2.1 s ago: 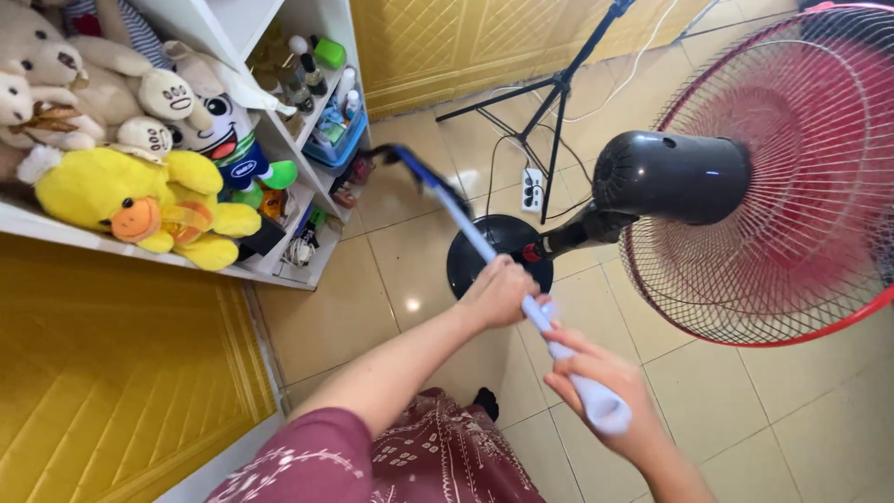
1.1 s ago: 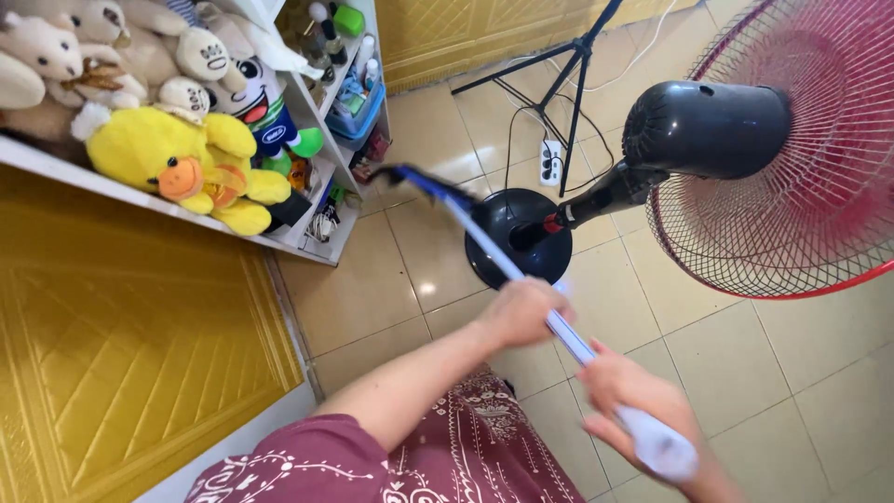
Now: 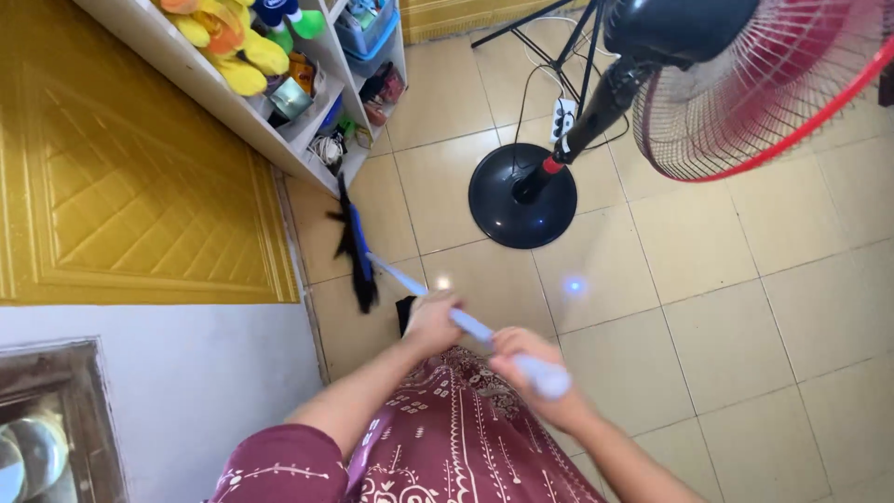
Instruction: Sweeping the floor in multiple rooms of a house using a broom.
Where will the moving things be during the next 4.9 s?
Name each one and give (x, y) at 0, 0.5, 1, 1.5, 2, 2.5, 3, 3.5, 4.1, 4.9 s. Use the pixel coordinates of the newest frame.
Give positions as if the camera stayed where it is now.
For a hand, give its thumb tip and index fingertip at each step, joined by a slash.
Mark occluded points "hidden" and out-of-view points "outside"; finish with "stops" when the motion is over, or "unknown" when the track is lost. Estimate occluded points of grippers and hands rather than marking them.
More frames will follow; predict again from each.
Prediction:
blue broom with black bristles: (416, 289) (539, 323) (426, 339) (646, 357) (662, 265) (728, 202) (736, 250) (873, 258) (887, 271) outside
left hand: (464, 325)/(460, 315) (575, 366)/(561, 364) (453, 370)/(456, 368) (657, 390)/(634, 388) (654, 320)/(639, 310) (694, 251)/(686, 243) (721, 304)/(709, 295) (822, 324)/(830, 313) (823, 323)/(828, 331) outside
right hand: (495, 367)/(501, 365) (590, 435)/(605, 441) (512, 440)/(518, 439) (720, 449)/(728, 467) (751, 371)/(750, 381) (749, 221)/(762, 235) (832, 309)/(822, 320) outside outside outside

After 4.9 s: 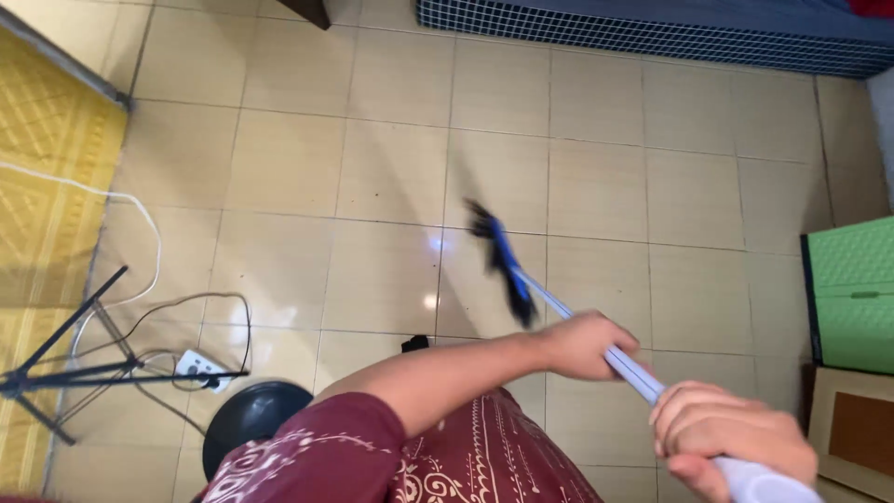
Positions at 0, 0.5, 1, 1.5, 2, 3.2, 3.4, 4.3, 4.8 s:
blue broom with black bristles: (567, 314) (528, 290) (484, 202) (631, 240) (505, 185) (485, 92) (572, 29) (508, 0) outside
left hand: (639, 362)/(610, 356) (563, 354)/(559, 352) (521, 257)/(520, 256) (642, 299)/(640, 295) (535, 231)/(531, 226) (531, 135)/(525, 137) (629, 83)/(619, 84) (554, 31)/(548, 43) outside
right hand: (659, 444)/(676, 447) (560, 354)/(573, 373) (571, 238)/(570, 252) (621, 279)/(639, 287) (581, 200)/(580, 216) (588, 71)/(581, 82) outside outside outside

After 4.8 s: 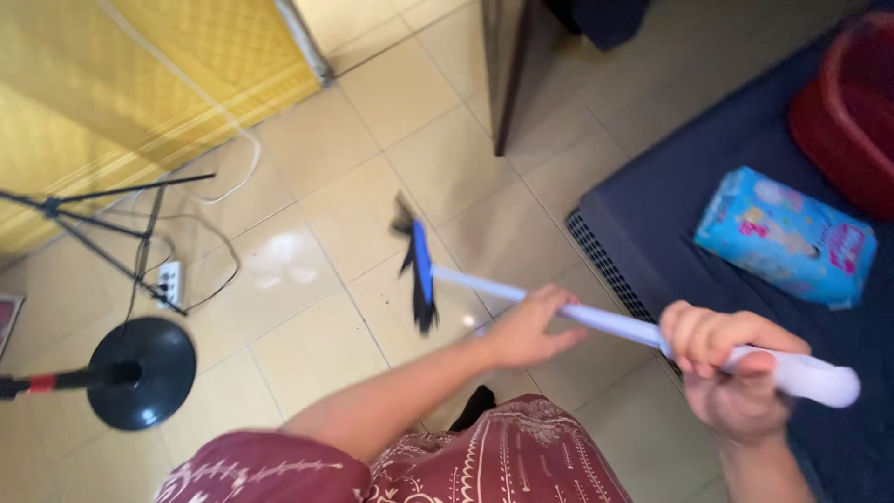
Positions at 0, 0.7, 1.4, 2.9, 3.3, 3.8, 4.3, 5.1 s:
blue broom with black bristles: (522, 296) (338, 319) (242, 443) (170, 234) (196, 182) (138, 123) (41, 114) (133, 148)
LED lamp on black tripod stand: (42, 204) (42, 204) (42, 204) (42, 204) (42, 204) (42, 204) outside outside
left hand: (581, 338)/(576, 306) (413, 298)/(399, 313) (311, 400)/(307, 410) (252, 208)/(251, 217) (283, 182)/(276, 190) (232, 119)/(231, 105) outside outside
right hand: (742, 355)/(708, 375) (358, 370)/(384, 378) (266, 382)/(273, 385) (152, 110)/(181, 140) (208, 115)/(223, 131) outside/(160, 25) (33, 65)/(68, 83) (133, 136)/(157, 152)

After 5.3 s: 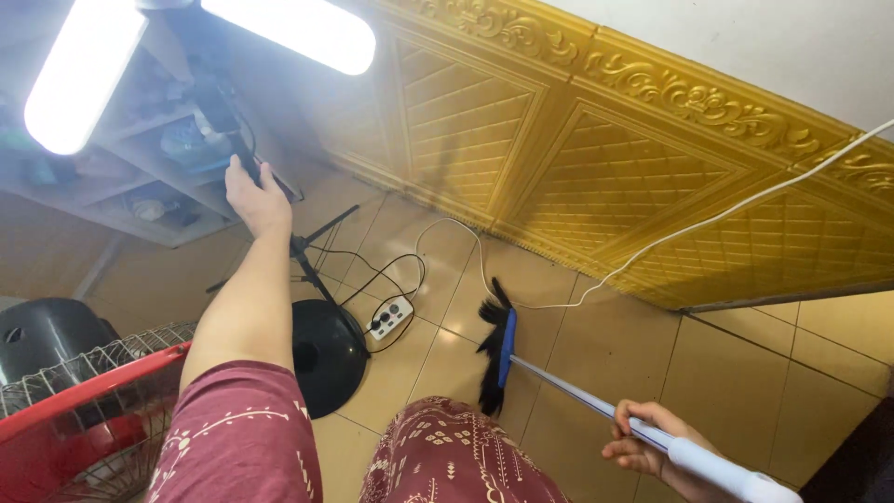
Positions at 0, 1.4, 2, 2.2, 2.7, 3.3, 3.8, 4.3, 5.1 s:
blue broom with black bristles: (594, 402) (432, 287) (464, 289) (473, 303) (540, 342) (578, 384) (588, 419) (588, 448) (548, 428)
LED lamp on black tripod stand: (246, 156) (187, 161) (193, 153) (195, 154) (191, 160) (197, 169) (253, 191) stops
left hand: (264, 165)/(234, 155) (209, 173)/(184, 169) (214, 168)/(186, 162) (217, 167)/(186, 163) (217, 169)/(185, 165) (226, 178)/(194, 178) (343, 235)/(320, 234) (486, 430)/(485, 419) (482, 458)/(476, 446)
right hand: (638, 406)/(626, 429) (464, 303)/(446, 291) (539, 382)/(520, 344) (539, 385)/(524, 361) (613, 466)/(603, 419) (670, 496)/(654, 459) outside outside (594, 502)/(583, 477)

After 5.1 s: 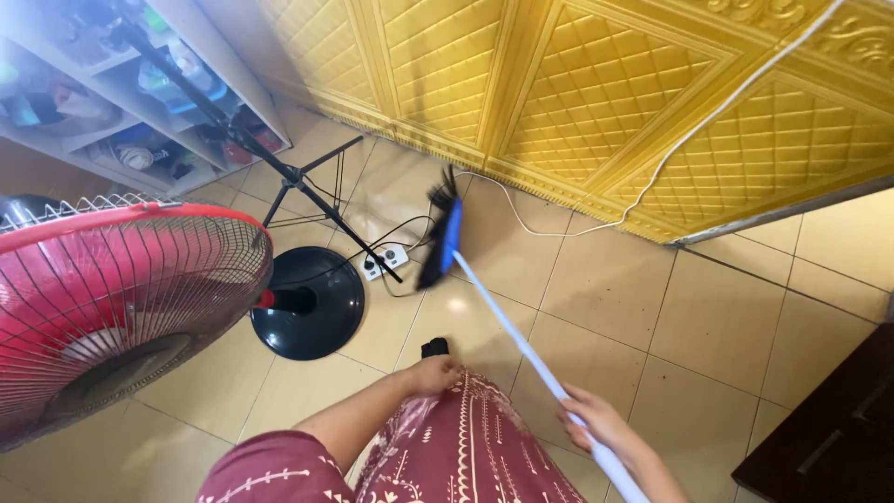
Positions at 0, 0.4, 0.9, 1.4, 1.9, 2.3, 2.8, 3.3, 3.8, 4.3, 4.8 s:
blue broom with black bristles: (522, 344) (528, 366) (546, 379) (482, 360) (609, 432) (570, 405) (530, 405) (639, 370) (556, 263) (676, 297) (651, 280)
left hand: (460, 376)/(455, 368) (445, 383)/(445, 377) (443, 378)/(444, 372) (451, 374)/(449, 367) (546, 421)/(552, 408) (597, 455)/(609, 435) (547, 417)/(535, 416) (655, 422)/(633, 409) (569, 304)/(561, 301) (680, 370)/(670, 364) (665, 339)/(656, 337)
right hand: (565, 404)/(557, 387) (570, 450)/(561, 426) (588, 458)/(581, 444) (515, 400)/(507, 377) (635, 491)/(628, 469) (690, 500)/(631, 469) outside outside (707, 326)/(689, 338) (867, 441)/(827, 428) (892, 379)/(837, 394)

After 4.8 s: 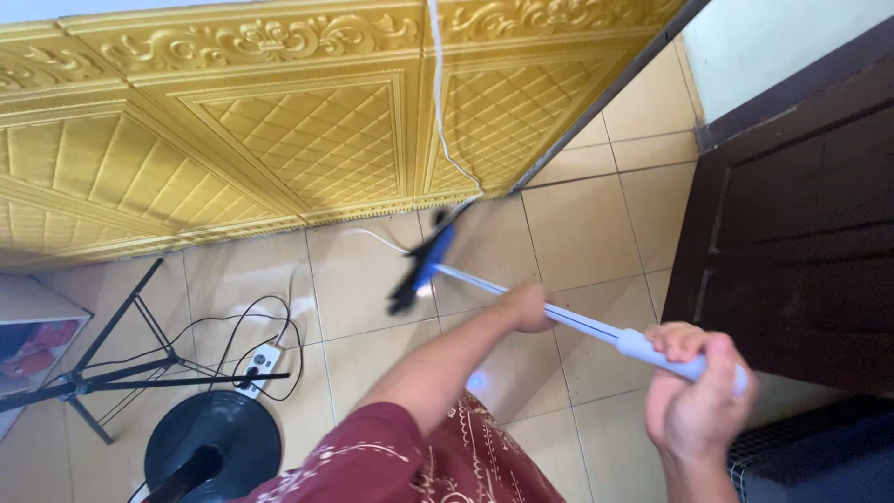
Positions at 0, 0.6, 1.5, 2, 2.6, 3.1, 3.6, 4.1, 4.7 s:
blue broom with black bristles: (510, 295) (548, 281) (571, 305) (558, 429) (664, 352) outside (687, 435) outside outside
left hand: (555, 322)/(548, 321) (564, 322)/(558, 316) (579, 332)/(565, 331) (586, 458)/(575, 438) (642, 391)/(633, 375) outside (642, 472)/(633, 466) outside outside
right hand: (712, 337)/(682, 368) (628, 370)/(628, 378) (613, 440)/(629, 446) outside outside outside outside outside outside

